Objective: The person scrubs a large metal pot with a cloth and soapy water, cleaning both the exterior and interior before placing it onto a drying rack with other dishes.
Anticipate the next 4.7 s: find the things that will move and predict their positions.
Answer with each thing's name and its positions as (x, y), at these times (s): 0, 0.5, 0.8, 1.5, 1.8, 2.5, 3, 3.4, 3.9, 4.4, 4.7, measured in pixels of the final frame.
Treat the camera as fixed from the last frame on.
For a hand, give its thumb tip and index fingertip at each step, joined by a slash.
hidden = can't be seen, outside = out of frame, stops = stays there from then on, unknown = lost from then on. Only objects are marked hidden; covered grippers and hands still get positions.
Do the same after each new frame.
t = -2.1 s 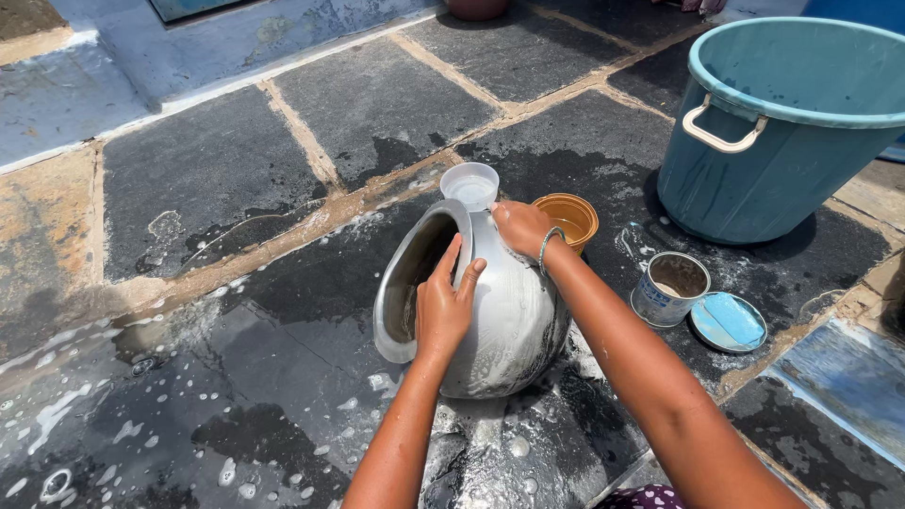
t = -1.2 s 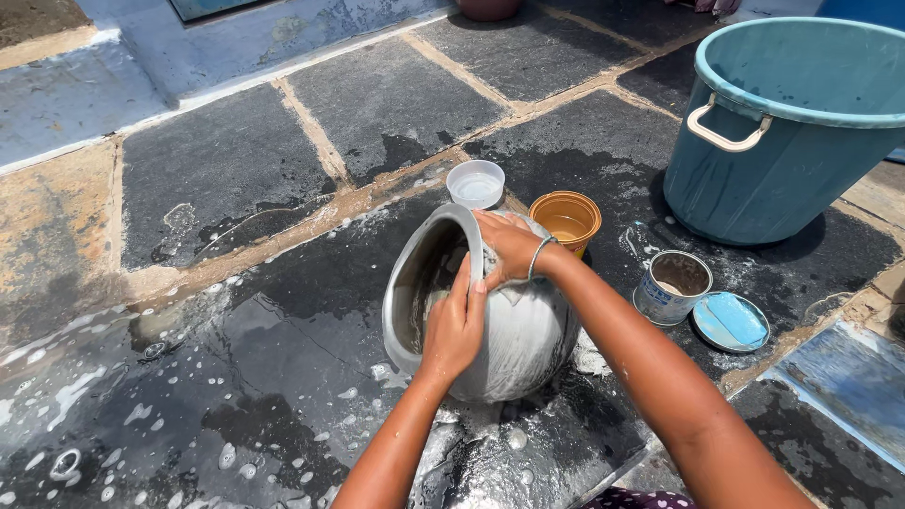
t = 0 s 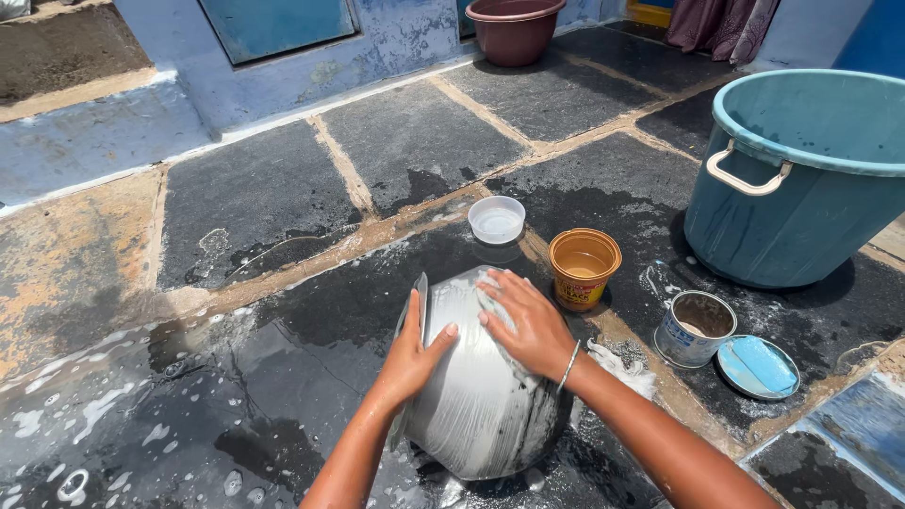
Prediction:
large round metal pot: (478, 372) (458, 320) (468, 320) (473, 320) (471, 326) (486, 319) (490, 328) (497, 330) (486, 317) (482, 319) (466, 381)
soapy grey scrubbing cloth: (495, 303) (505, 266) (512, 273) (511, 259) (514, 264) (489, 297) (505, 301) (526, 296) (519, 274) (512, 268) (483, 340)
left hand: (442, 318)/(420, 288) (418, 283)/(408, 253) (419, 289)/(406, 264) (419, 293)/(412, 260) (418, 308)/(414, 272) (480, 270)/(462, 256) (479, 304)/(476, 280) (481, 308)/(473, 280) (460, 282)/(449, 269) (438, 313)/(425, 296) (404, 305)/(414, 325)
right hand: (484, 318)/(481, 283) (501, 272)/(505, 247) (506, 249)/(504, 237) (500, 242)/(498, 238) (506, 248)/(505, 240) (478, 273)/(487, 238) (484, 323)/(474, 250) (489, 305)/(477, 236) (501, 256)/(500, 237) (496, 257)/(512, 234) (466, 373)/(458, 327)

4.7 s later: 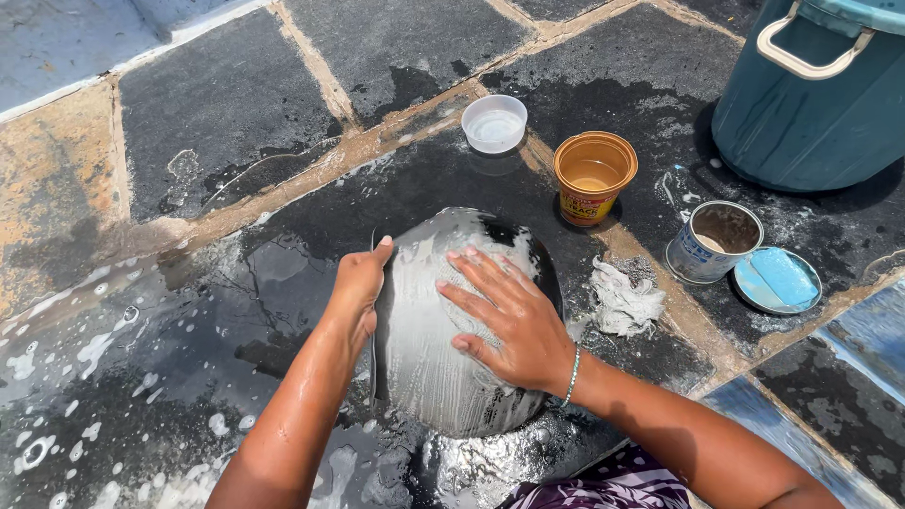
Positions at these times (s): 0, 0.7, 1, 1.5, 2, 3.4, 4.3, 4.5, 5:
large round metal pot: (461, 322) (439, 260) (430, 262) (437, 260) (436, 266) (431, 273) (448, 275) (437, 260) (427, 263)
soapy grey scrubbing cloth: (478, 290) (493, 187) (483, 267) (481, 253) (490, 250) hidden (488, 210) (431, 275) (469, 242)
left hand: (387, 243)/(401, 263) (400, 241)/(376, 205) (389, 240)/(365, 210) (420, 239)/(390, 200) (416, 245)/(384, 214) (411, 226)/(403, 213) (427, 222)/(421, 195) (409, 181)/(399, 164) (371, 191)/(360, 183)
right hand: (459, 330)/(449, 275) (484, 170)/(484, 161) (463, 300)/(466, 255) (459, 284)/(466, 237) (473, 277)/(483, 231) (416, 283)/(415, 207) (454, 227)/(467, 169) (414, 341)/(421, 278) (449, 281)/(453, 236)

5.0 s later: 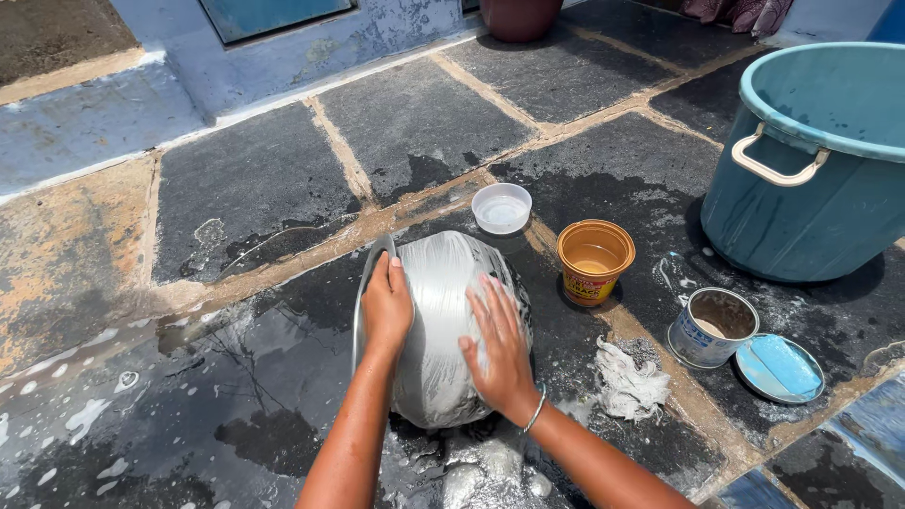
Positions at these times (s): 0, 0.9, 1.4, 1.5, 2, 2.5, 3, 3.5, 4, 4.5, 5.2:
large round metal pot: (443, 328) (456, 335) (457, 349) (454, 350) (460, 389) (448, 336) (450, 335) (444, 317) (445, 327) (447, 320) (454, 319)
soapy grey scrubbing cloth: (484, 308) (505, 265) (508, 273) (495, 272) (438, 311) (449, 299) (460, 288) (491, 255) (491, 264) (509, 266) (453, 307)
left hand: (397, 259)/(386, 252) (408, 288)/(399, 271) (399, 314)/(392, 291) (392, 312)/(389, 289) (418, 330)/(419, 310) (433, 296)/(419, 273) (437, 291)/(429, 261) (409, 261)/(398, 244) (387, 279)/(383, 258) (386, 283)/(376, 261) (442, 268)/(424, 247)
right hand: (464, 344)/(469, 303) (486, 240)/(474, 235) (485, 244)/(471, 244) (483, 256)/(480, 248) (422, 394)/(415, 312) (432, 348)/(438, 268) (447, 331)/(459, 251) (476, 237)/(484, 223) (476, 238)/(483, 235) (495, 243)/(495, 244) (434, 370)/(441, 311)

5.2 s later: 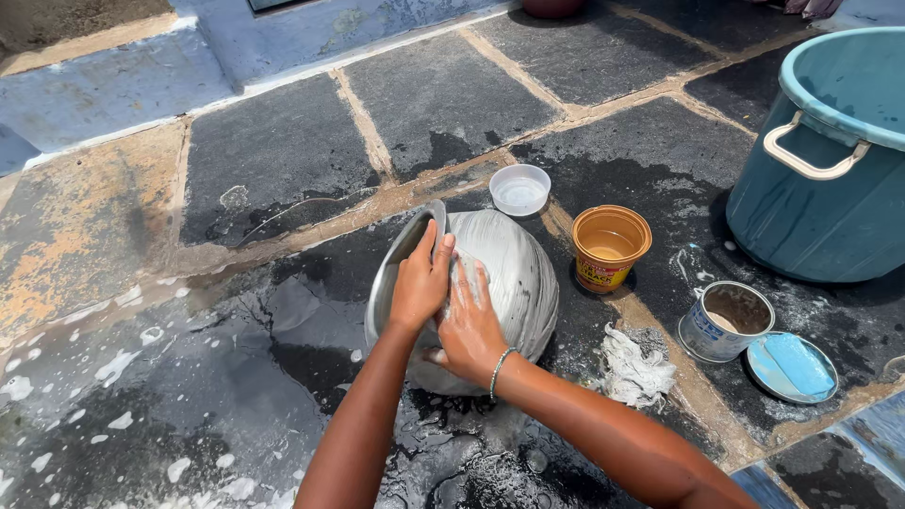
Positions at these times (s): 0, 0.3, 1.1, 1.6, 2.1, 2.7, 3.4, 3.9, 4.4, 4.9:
large round metal pot: (464, 300) (472, 345) (442, 300) (446, 311) (440, 302) (439, 296) (426, 290) (417, 347) (449, 311) (465, 314)
soapy grey scrubbing cloth: (464, 288) (457, 291) (455, 267) (444, 284) (467, 264) (491, 229) (465, 280) (441, 315) (453, 297) (478, 293)
left hand: (454, 249)/(438, 227) (440, 336)/(428, 305) (428, 284)/(422, 260) (409, 291)/(417, 271) (414, 290)/(408, 260) (406, 283)/(400, 253) (384, 240)/(370, 224) (344, 284)/(342, 287) (439, 264)/(423, 236) (464, 271)/(457, 247)
right hand: (441, 348)/(452, 291) (444, 338)/(440, 267) (442, 319)/(439, 244) (430, 322)/(438, 244) (441, 281)/(454, 240) (475, 207)/(483, 221) (440, 299)/(453, 258) (415, 342)/(422, 290) (418, 360)/(435, 283) (444, 380)/(462, 287)

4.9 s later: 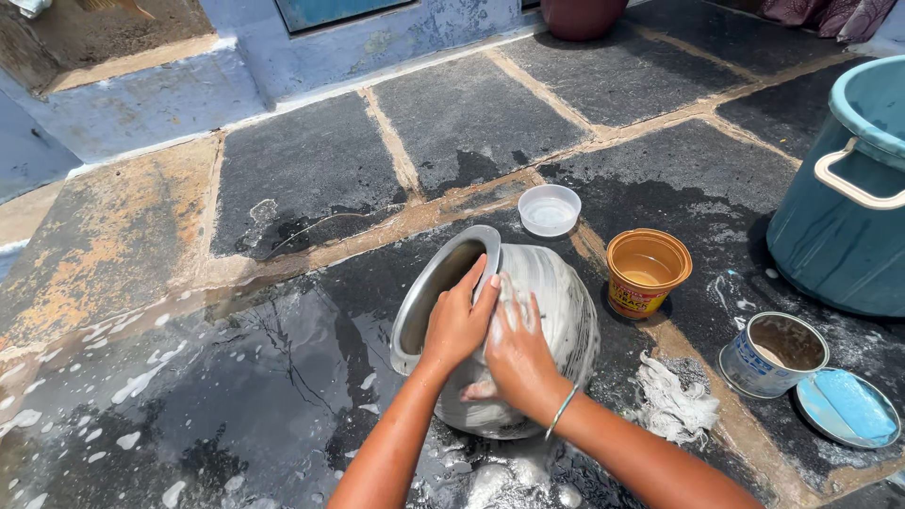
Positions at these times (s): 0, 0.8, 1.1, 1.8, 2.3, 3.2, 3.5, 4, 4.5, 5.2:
large round metal pot: (498, 334) (497, 365) (493, 380) (471, 270) (453, 270) (422, 279) (405, 285) (430, 299) (408, 279) (403, 285)
soapy grey scrubbing cloth: (509, 311) (512, 301) (561, 286) hidden hidden hidden hidden hidden hidden (512, 331)
left hand: (499, 290)/(489, 264) (463, 375)/(459, 333) (401, 352)/(393, 359) (418, 356)/(444, 336) (438, 363)/(451, 343) (411, 366)/(424, 344) (412, 361)/(429, 334) (416, 375)/(435, 351) (396, 376)/(414, 352) (406, 371)/(423, 345)
right hand: (473, 401)/(492, 305) (491, 329)/(486, 277) (531, 270)/(524, 278) (558, 288)/(531, 286) (553, 276)/(527, 282) (517, 289)/(495, 287) (514, 276)/(495, 279) (517, 258)/(496, 264) (511, 280)/(483, 284) (502, 319)/(488, 311)

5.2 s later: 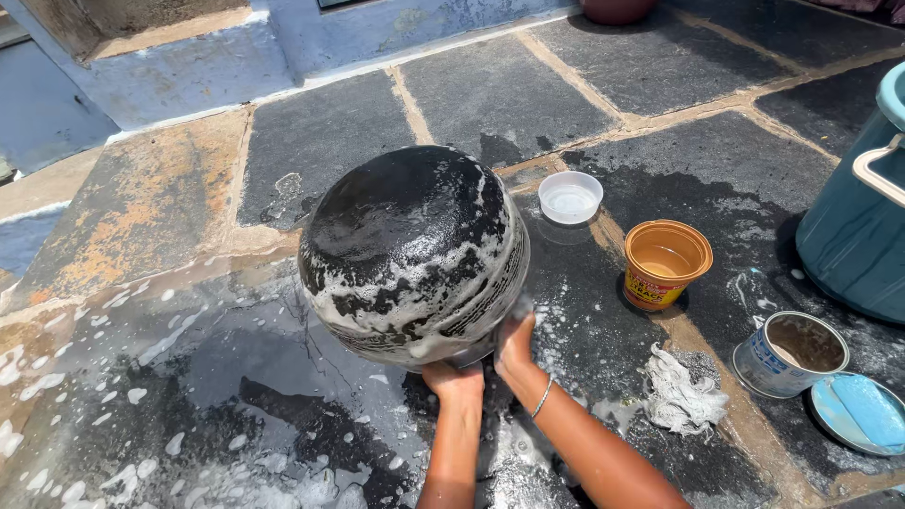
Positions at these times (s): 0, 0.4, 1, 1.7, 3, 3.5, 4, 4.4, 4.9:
large round metal pot: (414, 257) (437, 269) (467, 294) (471, 281) (511, 288) (507, 288) (496, 282) (511, 254) (497, 258)
soapy grey scrubbing cloth: (519, 311) (563, 296) (617, 268) (537, 334) (598, 292) (582, 314) (537, 352) (515, 310) (501, 311)
left hand: (411, 340)/(430, 318) (334, 310)/(353, 301) (443, 256)/(462, 252) (453, 246)/(460, 199) (559, 278)/(569, 240) (561, 279)/(576, 243) (534, 232)/(524, 210) (370, 292)/(382, 267) (430, 385)/(436, 389)
right hand: (510, 299)/(497, 290) (567, 267)/(547, 273) (645, 227)/(620, 233) (514, 352)/(502, 337) (580, 330)/(591, 327) (569, 333)/(583, 330) (535, 373)/(528, 340) (504, 322)/(515, 291) (495, 331)/(501, 293)

